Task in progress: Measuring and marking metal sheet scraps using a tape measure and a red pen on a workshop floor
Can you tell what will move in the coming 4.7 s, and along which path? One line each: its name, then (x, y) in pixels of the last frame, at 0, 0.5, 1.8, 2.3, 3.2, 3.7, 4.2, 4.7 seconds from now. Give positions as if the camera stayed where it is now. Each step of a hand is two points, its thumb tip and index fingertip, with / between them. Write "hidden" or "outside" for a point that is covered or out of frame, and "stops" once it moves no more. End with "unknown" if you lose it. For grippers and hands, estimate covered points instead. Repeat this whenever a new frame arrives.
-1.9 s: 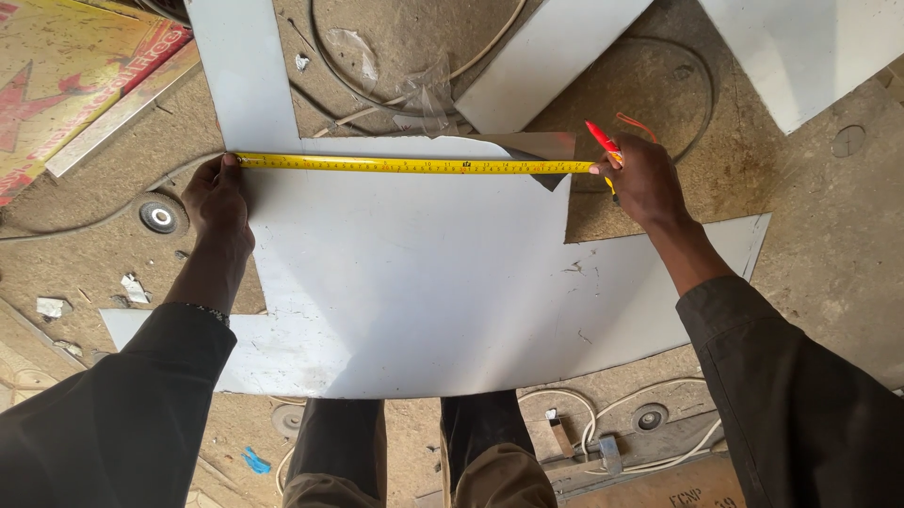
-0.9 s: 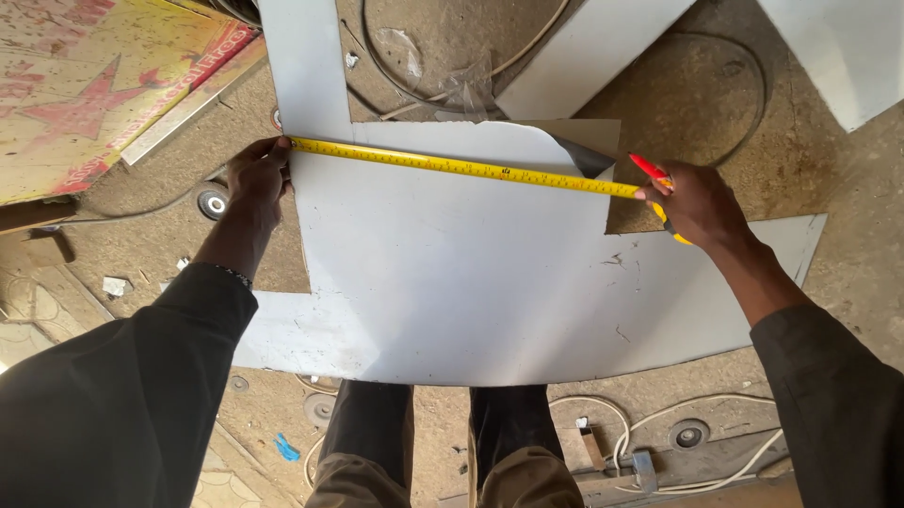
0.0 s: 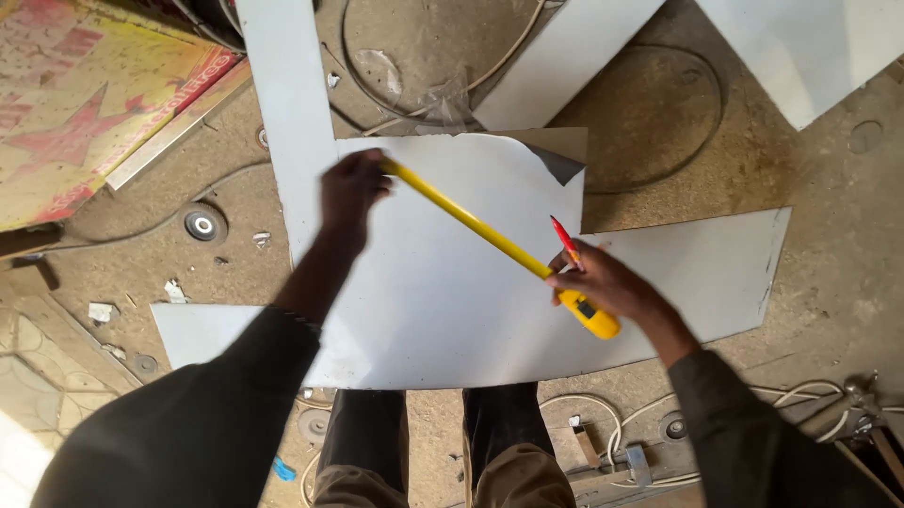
yellow tape measure: (508, 248) (557, 263) (569, 252) (568, 275) (572, 284) (565, 272) stops
red pen: (568, 244) (596, 291) (605, 371) (597, 389) (587, 410) (586, 428) (562, 421) (565, 415)
left hand: (376, 154)/(383, 152) (559, 121)/(569, 118) (584, 322)/(585, 320) (575, 342)/(578, 345) (562, 330)/(561, 336) (566, 337)/(560, 341) stops
right hand: (550, 281)/(565, 271) (559, 297)/(557, 307) (576, 359)/(583, 375) (568, 388)/(574, 396) (600, 419)/(604, 398) (589, 415)/(581, 410) (568, 404)/(564, 397) (571, 394)/(566, 391)

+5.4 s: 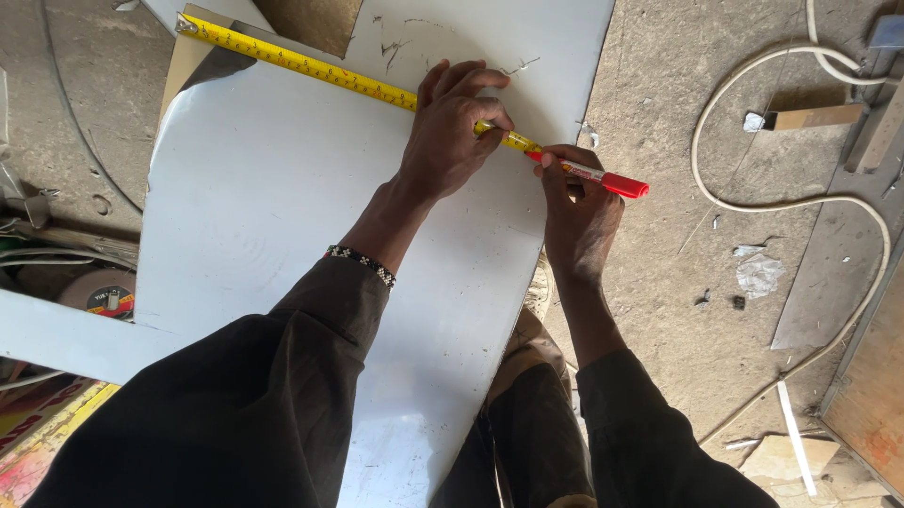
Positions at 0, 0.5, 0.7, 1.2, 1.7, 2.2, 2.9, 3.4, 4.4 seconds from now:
yellow tape measure: (367, 86) (380, 91) (384, 93) (385, 97) (506, 191) (321, 271) (412, 386) (418, 382) (333, 360)
red pen: (588, 174) (621, 191) (620, 200) (575, 200) (671, 260) (543, 323) (564, 466) (569, 447) (523, 389)
left hand: (506, 131)/(509, 135) (504, 131)/(506, 133) (502, 133)/(508, 132) (500, 136)/(506, 137) (450, 182)/(483, 186) (410, 292)/(419, 307) (388, 394)/(394, 399) (398, 390)/(414, 387) (402, 387)/(409, 394)
right hand: (549, 154)/(544, 155) (579, 166)/(553, 176) (618, 185)/(625, 164) (545, 203)/(569, 182) (639, 261)/(629, 245) (533, 330)/(540, 329) (560, 469)/(553, 459) (573, 447)/(561, 455) (507, 390)/(512, 382)

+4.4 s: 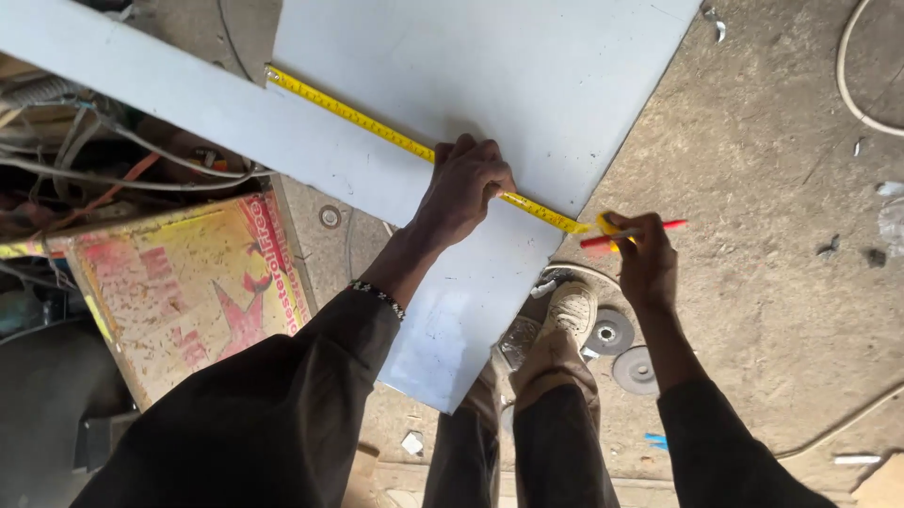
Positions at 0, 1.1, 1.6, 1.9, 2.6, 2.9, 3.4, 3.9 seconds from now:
yellow tape measure: (428, 155) (413, 147) (414, 145) (413, 145) (419, 151) (422, 152) (426, 163) (454, 252)
red pen: (631, 233) (561, 254) (558, 250) (557, 250) (619, 249) (602, 214) (621, 240) (726, 328)
left hand: (499, 188)/(507, 196) (495, 192)/(505, 192) (494, 191)/(506, 191) (494, 190)/(506, 189) (496, 190)/(508, 190) (495, 188)/(508, 197) (473, 194)/(495, 205) (412, 250)/(432, 260)
right hand: (610, 234)/(617, 226) (544, 228)/(543, 224) (543, 227)/(539, 222) (545, 226)/(540, 224) (591, 243)/(614, 219) (554, 230)/(575, 202) (608, 242)/(605, 243) (712, 358)/(703, 333)

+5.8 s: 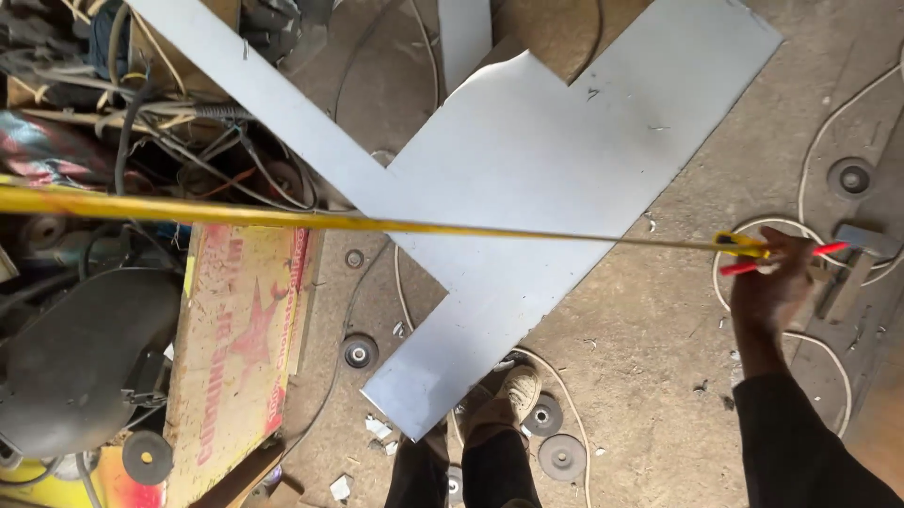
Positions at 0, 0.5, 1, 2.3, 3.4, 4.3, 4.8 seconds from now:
yellow tape measure: (424, 229) (493, 244) (711, 334) (456, 188) stops
red pen: (784, 258) (778, 359) (736, 282) (584, 152) (482, 70) outside outside
right hand: (743, 240)/(773, 233) (737, 362)/(751, 356) (682, 304)/(686, 291) (565, 139)/(567, 145) (458, 35)/(446, 74) outside outside

